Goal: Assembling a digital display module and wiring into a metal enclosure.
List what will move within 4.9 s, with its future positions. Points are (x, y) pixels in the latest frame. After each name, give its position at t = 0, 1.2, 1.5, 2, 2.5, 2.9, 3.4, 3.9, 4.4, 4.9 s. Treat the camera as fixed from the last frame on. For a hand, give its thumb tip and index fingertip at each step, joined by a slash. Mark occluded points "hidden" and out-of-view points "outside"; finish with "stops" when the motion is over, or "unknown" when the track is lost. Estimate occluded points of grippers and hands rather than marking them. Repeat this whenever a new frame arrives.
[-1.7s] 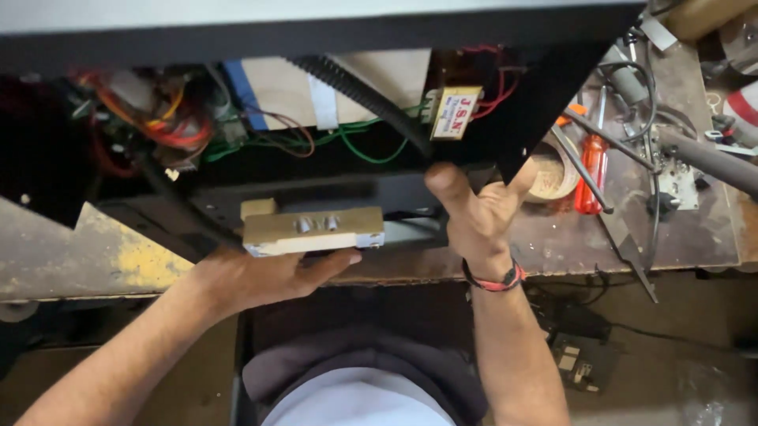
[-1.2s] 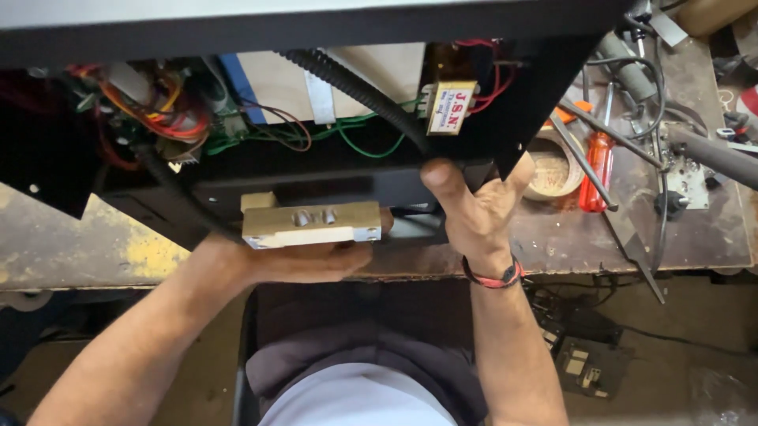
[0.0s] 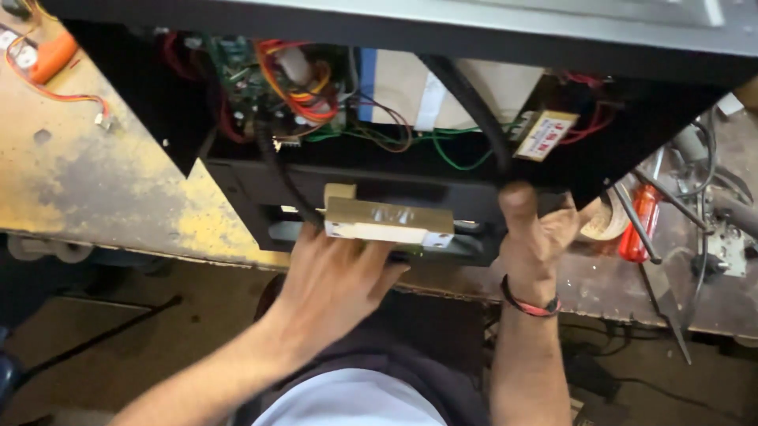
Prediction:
black metal enclosure with electronics: (397, 136) (441, 135) (437, 129) (399, 133) (364, 161) (374, 144) (378, 138) (376, 139) (379, 144) (387, 141)
green display circuit board: (397, 253) (368, 239) (371, 233) (397, 257) (388, 262) hidden hidden hidden hidden hidden
left hand: (396, 273)/(392, 235) (346, 262)/(325, 217) (376, 265)/(381, 228) (366, 283)/(383, 257) (379, 299)/(367, 281) (377, 274)/(366, 264) (383, 274)/(375, 266) (411, 284)/(385, 258) (417, 285)/(385, 261) (422, 286)/(393, 258)
right hand: (513, 187)/(544, 163) (561, 199)/(567, 181) (564, 179)/(569, 165) (517, 135)/(502, 161) (485, 133)/(463, 163) (538, 153)/(538, 137) (533, 158)/(529, 148) (419, 249)/(421, 244) (421, 258)/(433, 266) (420, 258)/(436, 267)

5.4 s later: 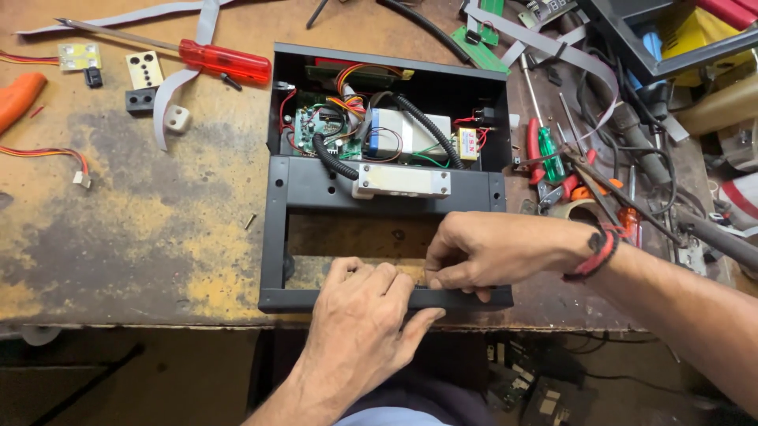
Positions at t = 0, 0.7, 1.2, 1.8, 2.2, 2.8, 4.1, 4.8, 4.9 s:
black metal enclosure with electronics: (388, 180) (388, 185) (388, 186) (392, 188) (394, 189) (397, 190) (394, 193) (393, 196) (386, 197)
right hand: (431, 285)/(441, 289) (430, 289)/(444, 292) (433, 288)/(455, 295) (435, 291)/(448, 293) (431, 293)/(439, 296) (433, 297)/(452, 302) stops

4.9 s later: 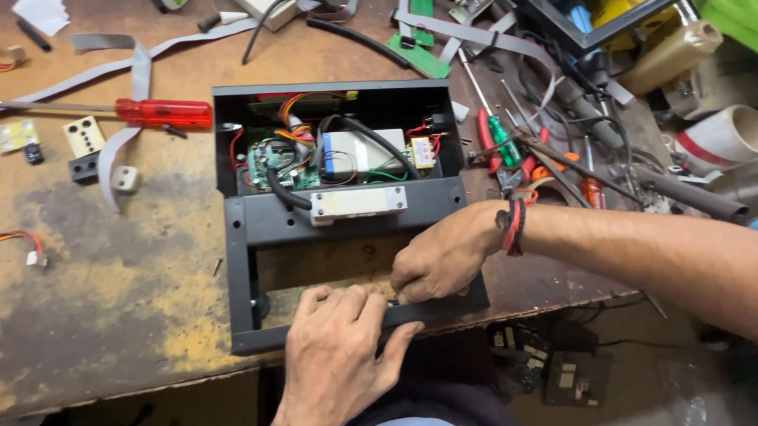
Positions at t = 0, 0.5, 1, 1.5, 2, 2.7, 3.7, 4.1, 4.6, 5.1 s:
green-handled nut driver: (493, 115) (493, 115) (493, 115) (488, 108) (576, 107) (440, 184) (409, 188) (400, 193) (393, 198) (391, 197)
left hand: (413, 330)/(382, 303) (413, 330)/(378, 310) (413, 328)/(378, 309) (413, 325)/(385, 303) (404, 325)/(399, 293) (403, 325)/(391, 291) (403, 328)/(383, 301) (404, 330)/(380, 308) stops
right hand: (406, 307)/(426, 302) (403, 305)/(416, 303) (496, 141)/(517, 115) (505, 141)/(519, 107) (615, 49)/(575, 66) (452, 114)/(443, 87) (407, 122)/(399, 98) (384, 137)/(380, 115) (374, 144)/(376, 109) (381, 139)/(377, 112)

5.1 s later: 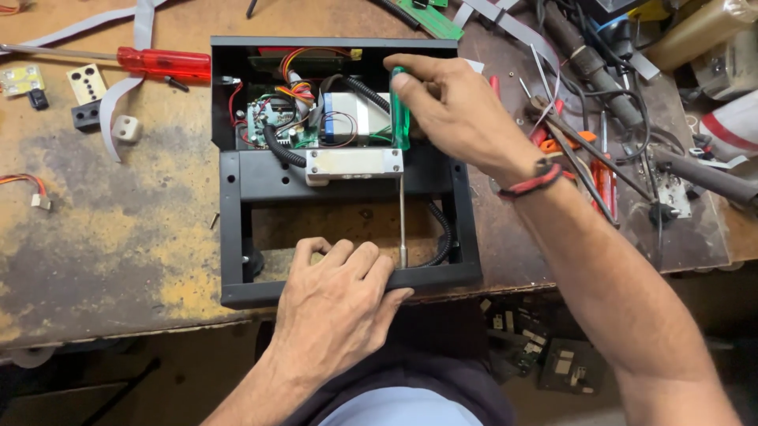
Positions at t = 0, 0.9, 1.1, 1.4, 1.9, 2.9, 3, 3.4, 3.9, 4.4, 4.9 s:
black metal enclosure with electronics: (345, 172) (348, 170) (346, 168) (346, 167) (347, 168) (342, 178) (342, 176) (337, 172) (348, 174) (356, 164) (364, 160)
green-handled nut driver: (402, 159) (401, 158) (399, 156) (410, 158) (409, 156) (588, 98) stops
left hand: (403, 296)/(383, 270) (403, 295)/(384, 269) (404, 293)/(383, 270) (404, 293)/(382, 273) (405, 295)/(385, 272) (381, 306)/(364, 256) (368, 307)/(357, 253) (306, 297)/(298, 261) (308, 300)/(308, 260) (334, 298)/(327, 264) (341, 298)/(327, 231)
right hand: (395, 97)/(393, 69) (379, 102)/(391, 68) (391, 93)/(385, 67) (399, 97)/(404, 70) (396, 91)/(401, 63) (484, 144)/(482, 131) (472, 148)/(473, 133) (505, 115)/(498, 105) (521, 81)/(520, 68) (448, 126)/(436, 124) (348, 267)/(346, 268)

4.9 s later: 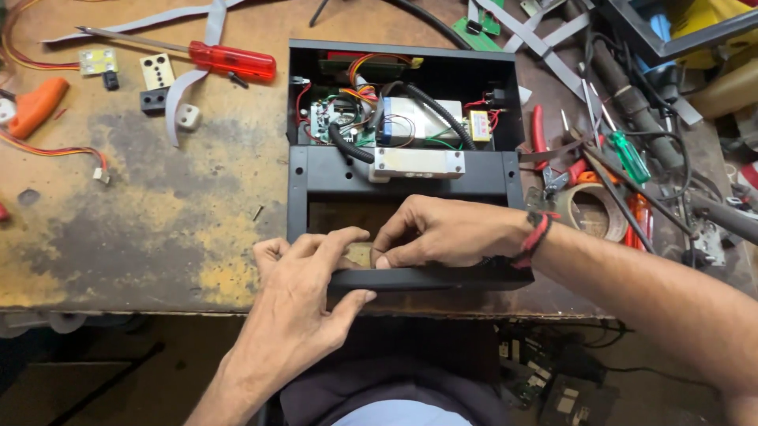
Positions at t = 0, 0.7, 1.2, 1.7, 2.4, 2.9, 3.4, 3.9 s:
left hand: (370, 300)/(364, 233) (374, 301)/(373, 231) (378, 302)/(376, 246) (380, 303)/(379, 248) (382, 303)/(375, 271) (382, 303)/(370, 266) stops
right hand: (380, 270)/(374, 272) (379, 273)/(374, 279) (377, 268)/(377, 278) (381, 270)/(381, 280) (382, 269)/(384, 280) (385, 270)/(380, 278) (381, 273)/(383, 283) (380, 276)/(386, 284)

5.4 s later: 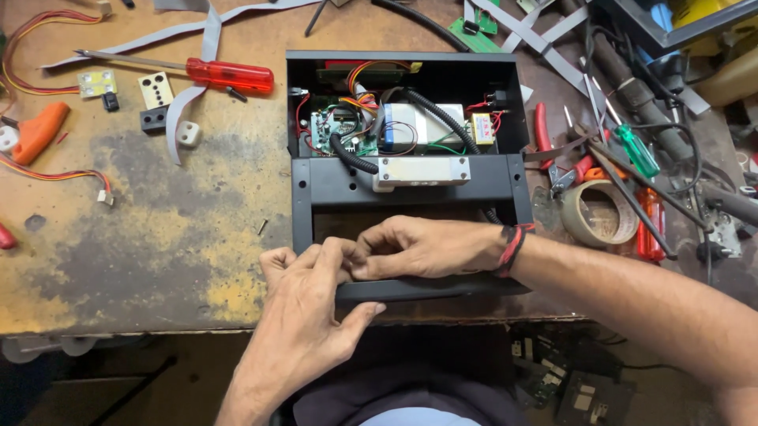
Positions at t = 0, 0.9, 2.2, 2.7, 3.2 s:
green-handled nut driver: (621, 125) (621, 125) (602, 112) (662, 108) (382, 150)
left hand: (379, 311)/(359, 262) (378, 310)/(355, 262) (389, 302)/(385, 270) (372, 311)/(358, 281) (367, 321)/(360, 287)
right hand: (359, 281)/(375, 285) (370, 286)/(375, 294) (606, 138)/(625, 121) (731, 39)/(656, 59) (389, 73)/(386, 31)

